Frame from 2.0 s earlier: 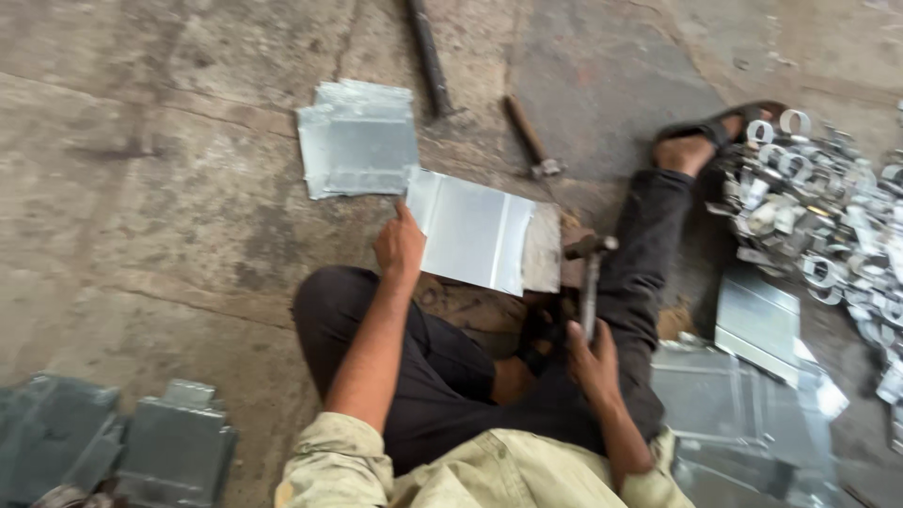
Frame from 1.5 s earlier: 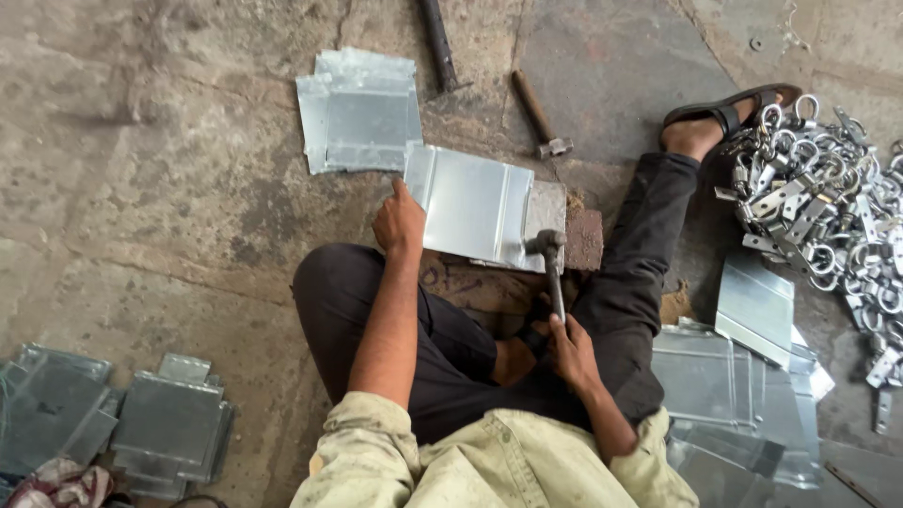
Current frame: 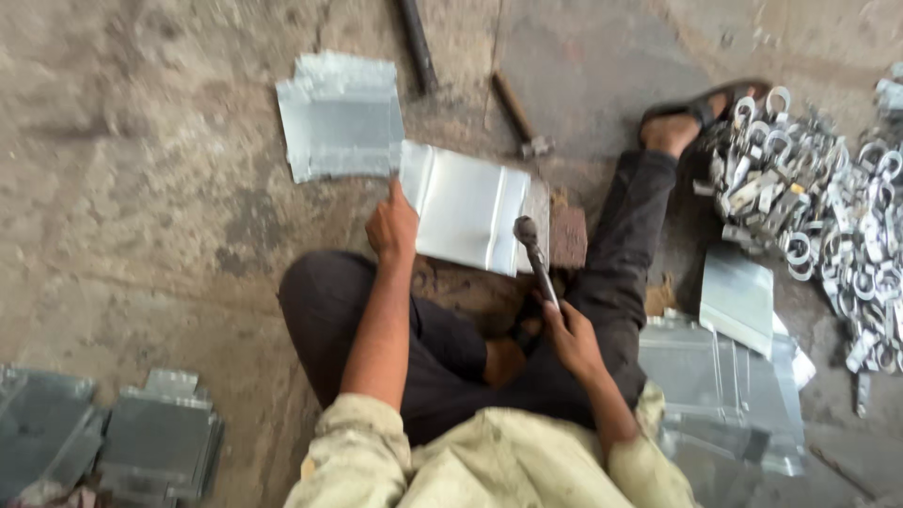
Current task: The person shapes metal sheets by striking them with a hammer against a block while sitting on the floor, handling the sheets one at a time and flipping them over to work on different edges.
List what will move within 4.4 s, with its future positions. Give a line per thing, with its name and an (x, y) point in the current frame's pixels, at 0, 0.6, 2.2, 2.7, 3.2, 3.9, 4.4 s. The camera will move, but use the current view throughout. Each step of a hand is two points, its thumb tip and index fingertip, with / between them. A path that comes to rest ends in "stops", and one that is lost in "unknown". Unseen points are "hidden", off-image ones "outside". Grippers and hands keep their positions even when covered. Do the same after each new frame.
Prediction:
ball-peen hammer with dark metal handle: (540, 271) (563, 268) (669, 192) (568, 226) (623, 225) (563, 244) (758, 293)
right hand: (550, 304)/(549, 314) (570, 297)/(566, 304) (659, 254)/(633, 268) (576, 254)/(570, 269) (606, 261)/(594, 270) (573, 277)/(574, 284) (680, 301)/(655, 283)

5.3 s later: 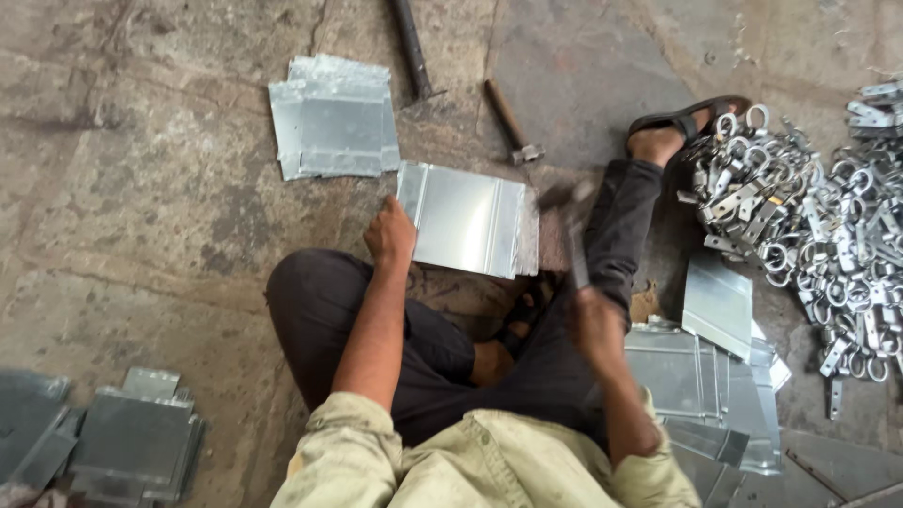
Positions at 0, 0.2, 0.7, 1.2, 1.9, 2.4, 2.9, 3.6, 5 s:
grooved rectangular metal sheet: (460, 220) (459, 215) (459, 211) (458, 215) (463, 209) (462, 213) (451, 211) (484, 230) (492, 220)
ball-peen hammer with dark metal handle: (576, 247) (742, 238) (589, 252) (545, 280) (557, 270) (596, 277) (594, 279) (605, 288) (580, 273)
left hand: (399, 210)/(387, 196) (399, 211)/(387, 198) (398, 207)/(387, 195) (398, 213)/(386, 202) (396, 210)/(384, 196) (394, 213)/(381, 198) (394, 213)/(385, 211) (431, 210)/(409, 198) (431, 219)/(416, 219)
right hand: (587, 285)/(575, 309) (712, 301)/(668, 295) (610, 304)/(594, 326) (565, 316)/(560, 323) (570, 311)/(562, 323) (569, 315)/(567, 322) (587, 316)/(570, 329) (601, 310)/(585, 329) (568, 306)/(576, 315)

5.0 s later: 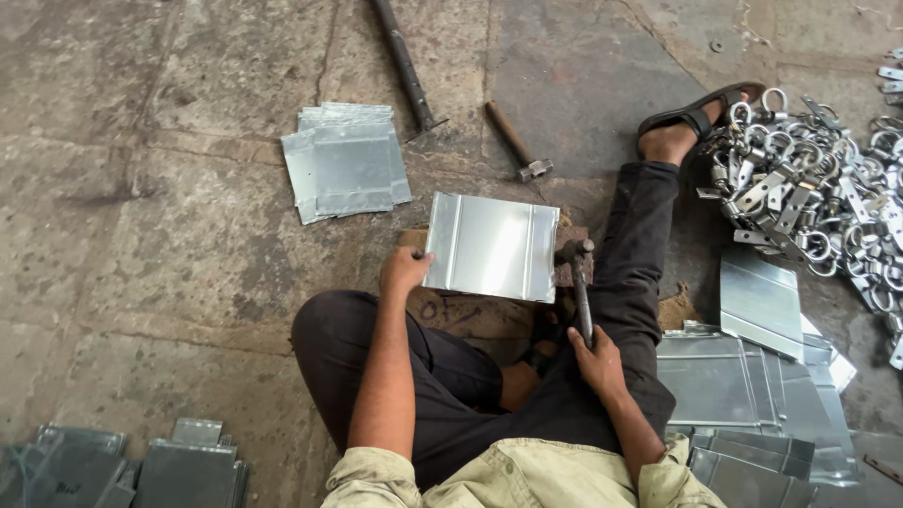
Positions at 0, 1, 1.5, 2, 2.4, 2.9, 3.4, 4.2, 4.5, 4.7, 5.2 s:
grooved rectangular metal sheet: (491, 247) (455, 234) (456, 234) (455, 233) (455, 236) (458, 241) (461, 242) (464, 241) (458, 232) (462, 241) (462, 249)
ball-peen hammer with dark metal handle: (581, 294) (541, 300) (815, 420) (754, 284) (544, 292) (695, 345) (826, 313) (685, 299) (663, 204) (823, 275) (653, 197)
left hand: (431, 252)/(418, 253) (411, 223)/(388, 216) (419, 220)/(388, 215) (416, 221)/(389, 219) (416, 224)/(392, 222) (415, 227)/(393, 227) (413, 224)/(392, 220) (411, 228)/(396, 229) stops
right hand: (572, 328)/(582, 336) (549, 335)/(553, 350) (699, 366)/(668, 334) (717, 319)/(679, 313) (562, 320)/(560, 332) (631, 320)/(612, 297) (738, 327)/(699, 293) (624, 309)/(617, 295) (643, 280)/(630, 300) (769, 295)/(715, 272) (650, 268)/(625, 283)

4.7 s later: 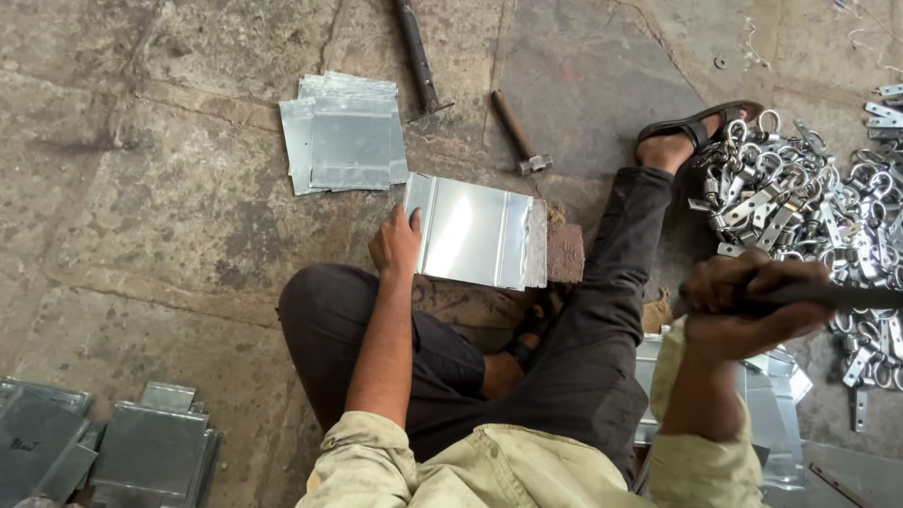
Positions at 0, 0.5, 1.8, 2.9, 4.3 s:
ball-peen hammer with dark metal handle: (840, 296) (672, 204) (613, 219) (586, 215) (746, 226)
left hand: (417, 212)/(399, 210) (417, 218)/(399, 215) (435, 234)/(401, 220) stops
right hand: (784, 311)/(730, 284) (662, 275)/(634, 288) (623, 260)/(600, 289) (601, 254)/(590, 275) (694, 290)/(653, 295)

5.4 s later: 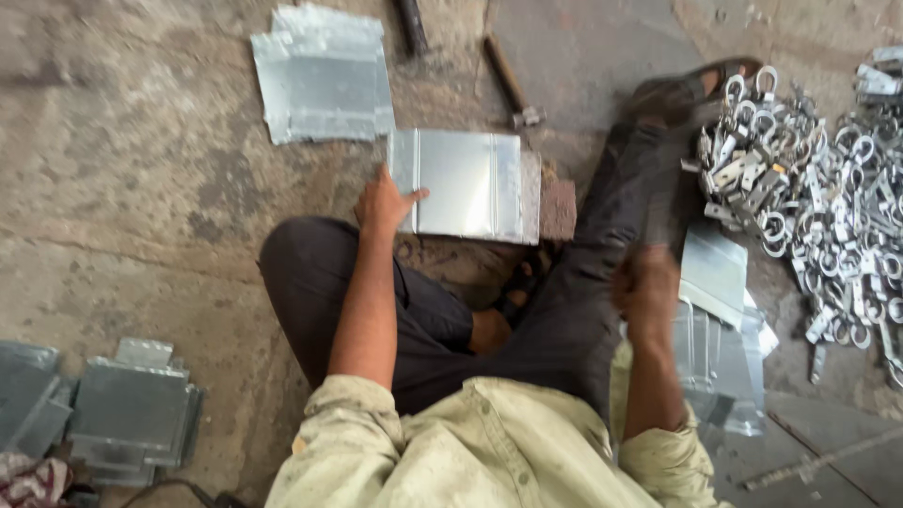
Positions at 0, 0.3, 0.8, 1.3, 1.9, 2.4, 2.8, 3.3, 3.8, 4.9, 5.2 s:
grooved rectangular metal sheet: (454, 183) (456, 182) (455, 180) (453, 179) (450, 181) (446, 175) (480, 136) (482, 182) (472, 175) (454, 170) (455, 168)
ball-peen hammer with dark metal handle: (660, 183) (653, 259) (780, 254) (636, 224) (581, 247) (581, 245) (582, 251) (576, 244) (564, 248) (564, 224) (549, 226)
left hand: (428, 195)/(381, 166) (428, 195)/(382, 167) (430, 194)/(382, 164) (425, 193)/(385, 166) (425, 198)/(389, 177) (394, 177)/(381, 182) (426, 202)/(430, 188) (427, 217)/(406, 213) (426, 209)/(409, 202) (431, 176)/(375, 156) (431, 175)/(377, 155)
right hand: (654, 253)/(625, 274) (615, 280)/(599, 281) (687, 297)/(650, 285) (620, 277)/(596, 293) (569, 282)/(564, 289) (579, 272)/(566, 293) (590, 272)/(567, 295) (569, 273)/(555, 287) (560, 286)/(578, 257) (557, 256)/(574, 223) (550, 250)/(561, 216)

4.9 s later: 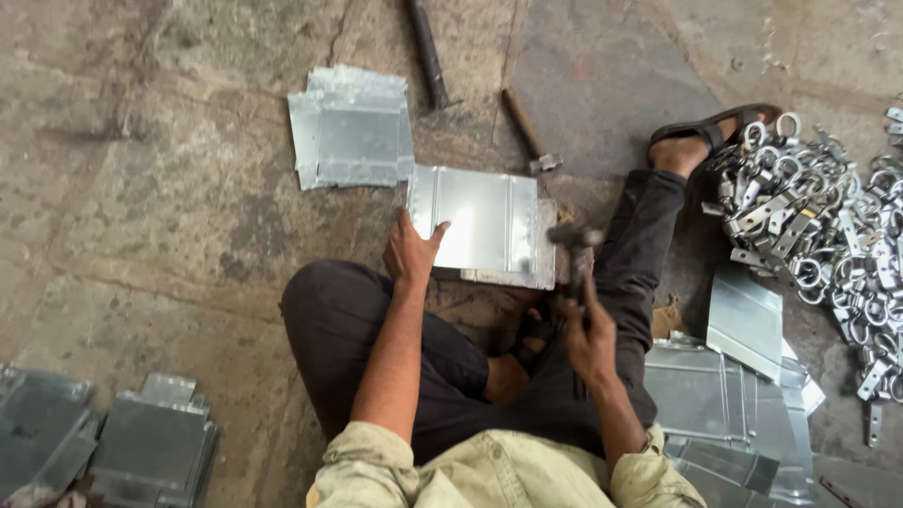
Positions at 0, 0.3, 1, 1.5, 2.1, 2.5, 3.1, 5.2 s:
grooved rectangular metal sheet: (471, 219) (472, 217) (476, 227) (477, 229) (479, 242) (483, 220) (484, 211) (480, 218)
ball-peen hammer with dark metal handle: (577, 271) (563, 272) (584, 241) (561, 237) (566, 241) (547, 299) (549, 292) (791, 385)
right hand: (570, 302)/(587, 270) (564, 296)/(574, 263) (574, 269)/(587, 237) (564, 256)/(572, 233) (565, 257)/(573, 239) (555, 334)/(554, 345) (555, 325)/(546, 346) (724, 346)/(682, 323)

